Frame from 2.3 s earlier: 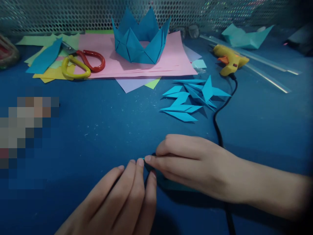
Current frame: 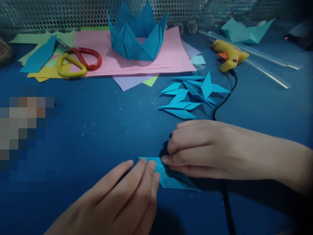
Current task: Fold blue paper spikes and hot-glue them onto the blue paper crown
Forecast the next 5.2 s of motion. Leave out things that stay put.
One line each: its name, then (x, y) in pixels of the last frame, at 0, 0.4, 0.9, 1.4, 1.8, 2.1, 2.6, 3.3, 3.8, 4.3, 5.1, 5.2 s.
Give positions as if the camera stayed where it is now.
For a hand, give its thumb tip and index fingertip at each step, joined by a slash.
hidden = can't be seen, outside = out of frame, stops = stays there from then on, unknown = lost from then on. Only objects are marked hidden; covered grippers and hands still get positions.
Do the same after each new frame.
folded blue paper spike: (167, 174) (167, 175) (162, 170) (161, 168) (157, 160) (152, 156) (145, 147) (141, 149) (141, 152) (141, 151) (141, 148) (141, 148)
left hand: (145, 209)/(159, 176) (136, 197)/(161, 177) (134, 209)/(158, 178) (144, 212)/(161, 188) (130, 234)/(147, 196) (124, 213)/(151, 186) (127, 172)/(142, 165) (125, 162)/(122, 167) (121, 158)/(122, 168) (119, 206)/(138, 177) (108, 198)/(126, 172) (108, 199)/(125, 171)
right hand: (172, 164)/(172, 170) (174, 161)/(176, 172) (170, 182)/(177, 178) (170, 213)/(185, 193) (169, 171)/(181, 183) (160, 183)/(162, 170) (150, 163)/(147, 162) (144, 152)/(148, 159) (148, 152)/(148, 146) (155, 149)/(147, 154) (159, 147)/(136, 157) (163, 148)/(133, 161)

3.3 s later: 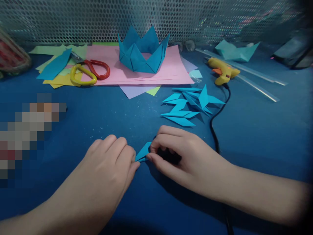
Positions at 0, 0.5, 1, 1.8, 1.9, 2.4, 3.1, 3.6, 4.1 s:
folded blue paper spike: (147, 150) (147, 153) (147, 152) (148, 149) (147, 149) (147, 150) (143, 155) (145, 156) (147, 157)
left hand: (134, 161)/(130, 167) (130, 157)/(131, 166) (130, 197)/(145, 174) (120, 191)/(134, 171) (120, 192)/(132, 170) unknown
right hand: (150, 153)/(153, 159) (153, 154)/(153, 148) (160, 151)/(153, 155) (163, 149)/(143, 157) (166, 150)/(140, 160) (160, 155)/(140, 159) (161, 157)/(136, 166) (156, 154)/(143, 155) (149, 155)/(143, 150)

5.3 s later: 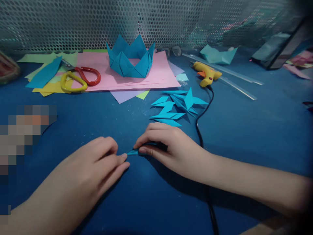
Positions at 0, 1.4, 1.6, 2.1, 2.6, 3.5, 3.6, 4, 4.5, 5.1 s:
folded blue paper spike: (136, 152) (140, 155) (143, 156) (137, 154) (134, 156) (136, 153) (136, 153) (145, 153) (147, 154) (153, 154)
left hand: (123, 161)/(125, 167) (127, 147)/(128, 155) (124, 151)/(128, 161) (113, 168)/(130, 165) (114, 171)/(125, 161) unknown
right hand: (139, 147)/(135, 150) (139, 150)/(139, 151) (142, 152)/(139, 151) (146, 156)/(143, 155) (145, 158)/(134, 152) (145, 154)/(152, 158) (146, 154)/(152, 157) (159, 149)/(152, 160) (166, 154)/(159, 165) (200, 90)/(179, 102)

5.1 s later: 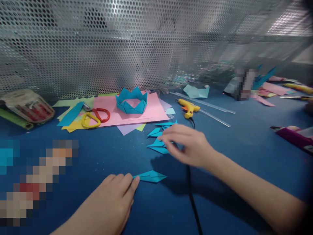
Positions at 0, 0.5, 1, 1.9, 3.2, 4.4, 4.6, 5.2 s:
folded blue paper spike: (150, 176) (149, 182) (149, 182) (147, 186) (95, 144) (135, 172) stops
blue paper crown: (132, 102) (132, 102) (127, 112) (114, 142) stops
yellow hot glue gun: (188, 108) (188, 108) (188, 108) (188, 108) (198, 107) (191, 103) (180, 121) (166, 149)
left hand: (126, 195)/(139, 183) (106, 115)/(110, 106) unknown
right hand: (166, 139)/(159, 143) (161, 152)/(154, 140) (158, 168)/(152, 154) (156, 213)/(154, 211) (200, 102)/(198, 95) (179, 114)/(183, 114) (168, 133)/(181, 138) (163, 153)/(162, 151)

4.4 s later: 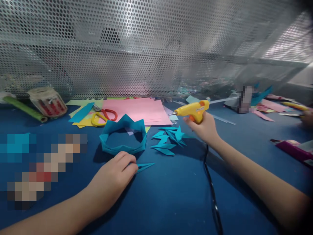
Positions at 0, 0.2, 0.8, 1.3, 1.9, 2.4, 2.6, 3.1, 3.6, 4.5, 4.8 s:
yellow hot glue gun: (194, 110) (182, 125) (167, 149) (163, 151) (161, 152) (161, 154) (160, 154) (158, 152) (161, 150) (155, 155) (155, 155)
left hand: (130, 169)/(137, 173) (125, 182)/(139, 177) (120, 198)/(140, 177) (123, 191)/(141, 176) (125, 187)/(140, 176) (130, 189)/(141, 177) (129, 189)/(141, 177) (127, 191)/(140, 178) (127, 191)/(140, 177) (129, 198)/(140, 179) (129, 195)/(139, 177)
right hand: (183, 117)/(187, 118) (173, 132)/(185, 137) (167, 150)/(167, 149) (166, 151)/(166, 150) (163, 153)/(163, 152) (160, 157)/(156, 148) (159, 154)/(159, 151) (158, 150)/(159, 149) (160, 150)/(160, 146) (164, 152)/(162, 150) (162, 152)/(160, 151)

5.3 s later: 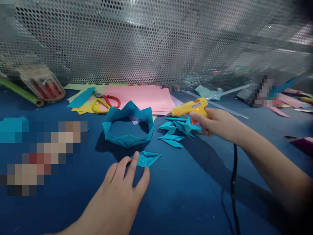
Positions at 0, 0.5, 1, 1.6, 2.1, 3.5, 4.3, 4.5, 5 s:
yellow hot glue gun: (192, 110) (211, 120) stops
left hand: (132, 192)/(147, 171) (132, 189)/(147, 171) (130, 187)/(145, 172) (135, 184)/(142, 174) (133, 175)/(142, 167) (132, 179)/(146, 165) (134, 182)/(148, 165) (133, 185)/(147, 168) (134, 185)/(148, 170)
right hand: (190, 113)/(201, 125) (207, 106)/(207, 101) (156, 157)/(150, 158) (154, 163)/(150, 161) (152, 156)/(153, 160) (151, 155)/(149, 159) (155, 161)/(150, 161) (156, 157)/(150, 159) (148, 157)/(146, 157)

